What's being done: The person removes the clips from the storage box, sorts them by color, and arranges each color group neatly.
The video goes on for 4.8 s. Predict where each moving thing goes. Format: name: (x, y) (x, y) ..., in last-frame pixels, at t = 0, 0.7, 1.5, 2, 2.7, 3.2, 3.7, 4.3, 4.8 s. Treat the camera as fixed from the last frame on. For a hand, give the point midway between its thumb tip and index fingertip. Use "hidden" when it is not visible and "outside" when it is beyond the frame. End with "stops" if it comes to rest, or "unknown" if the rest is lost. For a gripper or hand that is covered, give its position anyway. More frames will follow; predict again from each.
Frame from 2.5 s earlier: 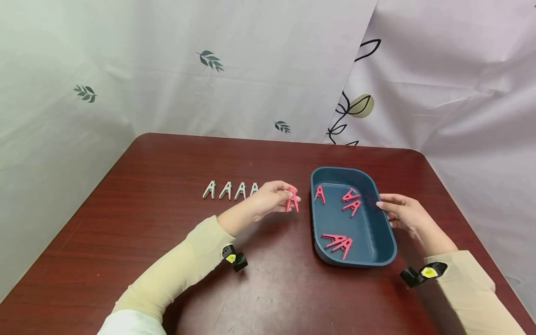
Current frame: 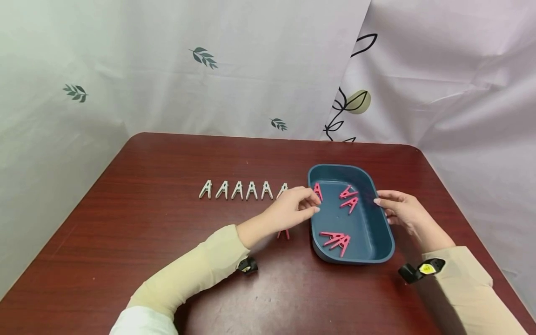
pink clothespin: (332, 237) (332, 237) (338, 237) (338, 236) (339, 234) (340, 233) (346, 221) (335, 218) (310, 210)
left hand: (317, 210) (343, 228) (335, 238) (332, 240) (334, 240) (338, 235) (348, 228) (336, 218) (312, 204)

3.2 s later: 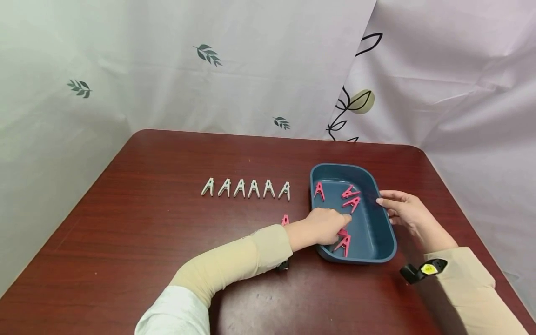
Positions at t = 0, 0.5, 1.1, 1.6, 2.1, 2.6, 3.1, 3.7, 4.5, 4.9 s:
pink clothespin: (343, 233) (348, 221) (337, 218) (313, 209) (293, 207) (278, 213) (268, 224) stops
left hand: (340, 235) (350, 228) (338, 218) (314, 203) (292, 200) (275, 207) (266, 216) (265, 218) (286, 202) (314, 202)

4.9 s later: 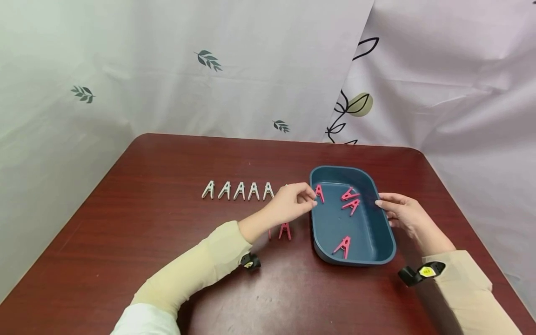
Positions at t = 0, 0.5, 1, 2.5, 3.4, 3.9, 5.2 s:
pink clothespin: (343, 246) (343, 246) (343, 246) (349, 241) (346, 231) (323, 217) (261, 208)
left hand: (313, 204) (338, 217) (355, 235) (349, 245) (350, 236) (323, 218) (259, 204)

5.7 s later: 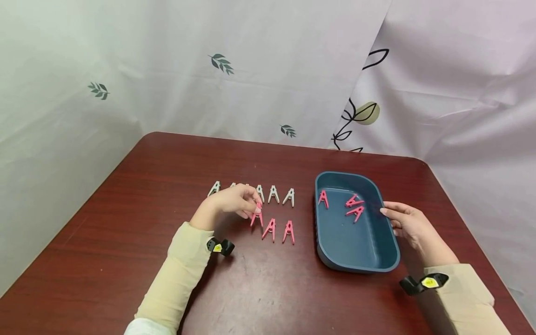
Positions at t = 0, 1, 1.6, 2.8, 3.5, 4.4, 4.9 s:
pink clothespin: (257, 215) (253, 226) stops
left hand: (255, 212) (248, 219) (258, 195) (322, 187) (347, 197) (370, 209) unknown

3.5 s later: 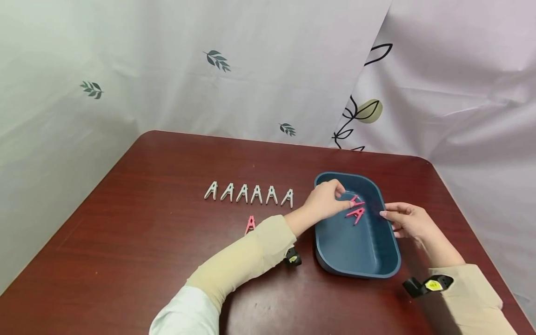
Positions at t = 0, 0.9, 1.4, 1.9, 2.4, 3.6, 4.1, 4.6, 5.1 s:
pink clothespin: (357, 214) (357, 214) (357, 214) (357, 214) (357, 220) (369, 204) (370, 206) (374, 204) (373, 202)
left hand: (347, 199) (371, 212) unknown

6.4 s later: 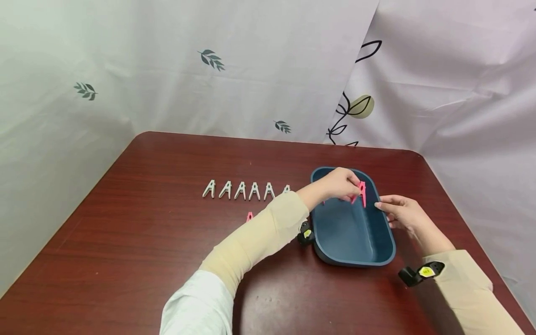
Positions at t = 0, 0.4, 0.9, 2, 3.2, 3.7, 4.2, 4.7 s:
pink clothespin: (361, 193) (354, 189) (348, 189) (318, 190) (261, 200) (237, 209) (233, 218) (233, 220)
left hand: (360, 191) (354, 187) (347, 186) (314, 187) (255, 199) (232, 208) (227, 216) (227, 219)

